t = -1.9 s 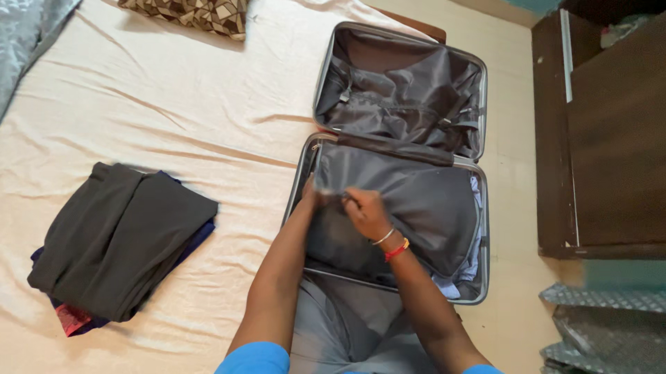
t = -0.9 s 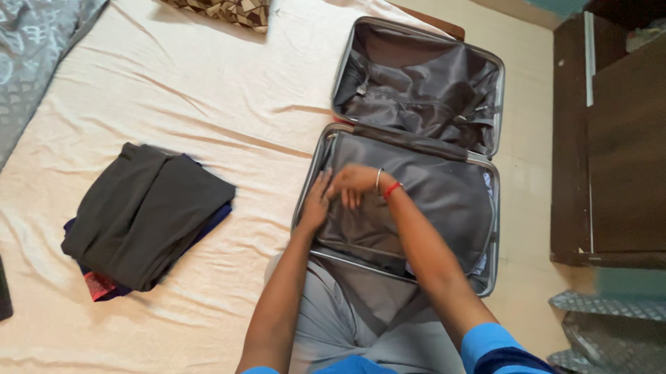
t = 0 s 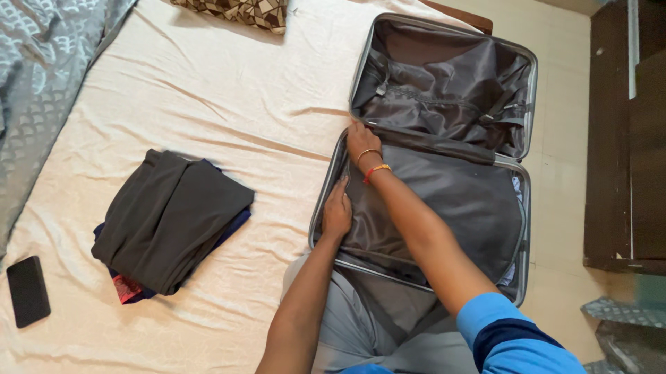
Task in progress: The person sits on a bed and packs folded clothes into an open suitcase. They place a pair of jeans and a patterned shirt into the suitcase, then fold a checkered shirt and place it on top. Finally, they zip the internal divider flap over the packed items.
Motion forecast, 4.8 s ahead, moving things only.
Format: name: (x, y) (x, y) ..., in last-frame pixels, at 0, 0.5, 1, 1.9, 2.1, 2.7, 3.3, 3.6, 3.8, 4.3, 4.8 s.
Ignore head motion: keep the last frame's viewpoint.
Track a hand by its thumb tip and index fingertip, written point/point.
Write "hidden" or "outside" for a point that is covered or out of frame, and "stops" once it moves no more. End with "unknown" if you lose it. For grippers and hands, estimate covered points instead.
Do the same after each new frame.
grey suitcase divider flap: (433, 208) (433, 208) (431, 214) (423, 221) (427, 227) (433, 230) (428, 226) stops
light blue checkered shirt: (510, 270) (510, 270) (510, 270) (510, 270) (510, 270) (510, 270) (510, 270) (510, 270) (510, 270) (510, 270) (526, 216)
left hand: (343, 194)/(346, 177) (345, 194)/(342, 177) (339, 227)/(338, 224) (317, 234)/(321, 223) (318, 236)/(323, 225) (361, 255)/(362, 242) (436, 283)/(432, 279) (438, 285)/(433, 283) (440, 289)/(434, 287) (436, 286)/(432, 283) (441, 287)/(435, 285)
right hand: (354, 134)/(353, 131) (344, 149)/(348, 150) (334, 200)/(337, 203) (327, 252)/(330, 255) (334, 265)/(337, 265) (427, 285)/(427, 287) (444, 282)/(444, 282) (453, 304)/(454, 297) (436, 296)/(437, 284) (435, 286)/(435, 277) (472, 257)/(491, 235)

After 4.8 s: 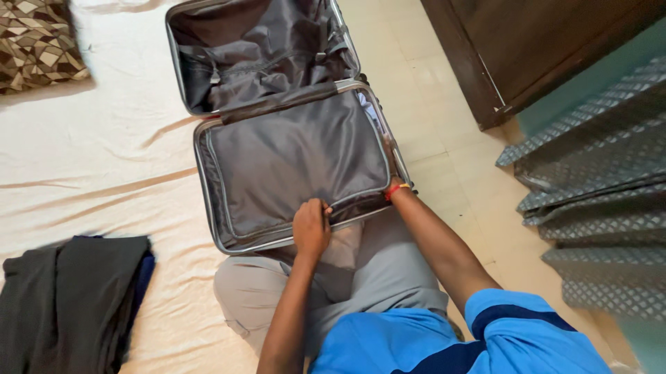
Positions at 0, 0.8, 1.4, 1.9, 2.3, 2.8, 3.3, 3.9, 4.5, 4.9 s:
right hand: (354, 170)/(358, 143) (345, 150)/(345, 133) (333, 139)/(333, 129) (347, 160)/(348, 155) (354, 194)/(354, 190) (352, 204)/(362, 205) (334, 198)/(339, 192) (349, 201)/(356, 195) (330, 213)/(336, 217) (333, 211)/(337, 209)

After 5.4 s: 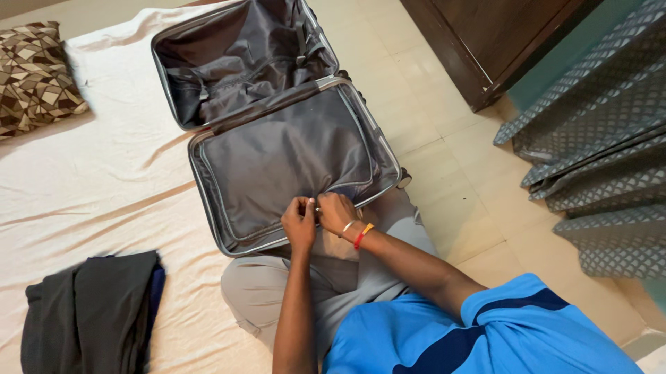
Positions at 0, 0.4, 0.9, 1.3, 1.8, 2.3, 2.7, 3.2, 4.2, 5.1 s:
left hand: (311, 199)/(308, 204) (313, 200)/(310, 205) (315, 202)/(310, 208) (343, 201)/(338, 200) (375, 187)/(372, 185) (373, 188)/(368, 188) (367, 191)/(363, 192) (368, 190)/(361, 191) (268, 190)/(239, 173) (248, 218)/(224, 201)
right hand: (320, 209)/(323, 206) (323, 208)/(321, 204) (387, 173)/(381, 171) (388, 172)/(384, 165) (391, 176)/(387, 173) (373, 135)/(370, 135) (340, 86)/(340, 84) (335, 89)/(347, 77) (273, 180)/(272, 146) (260, 168)/(259, 141)

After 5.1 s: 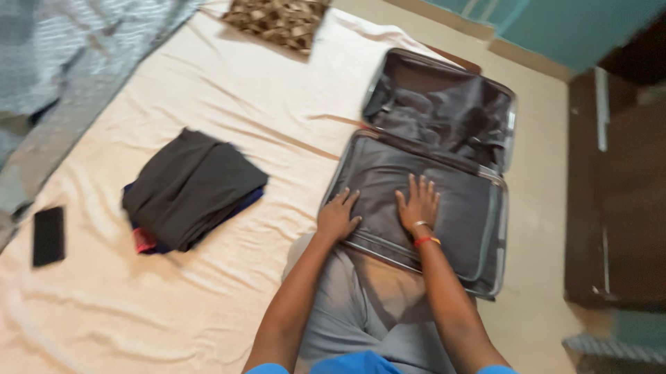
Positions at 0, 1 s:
left hand: (360, 217)/(356, 190) (175, 220)/(146, 223)
right hand: (397, 191)/(414, 173) (355, 226)/(351, 219)

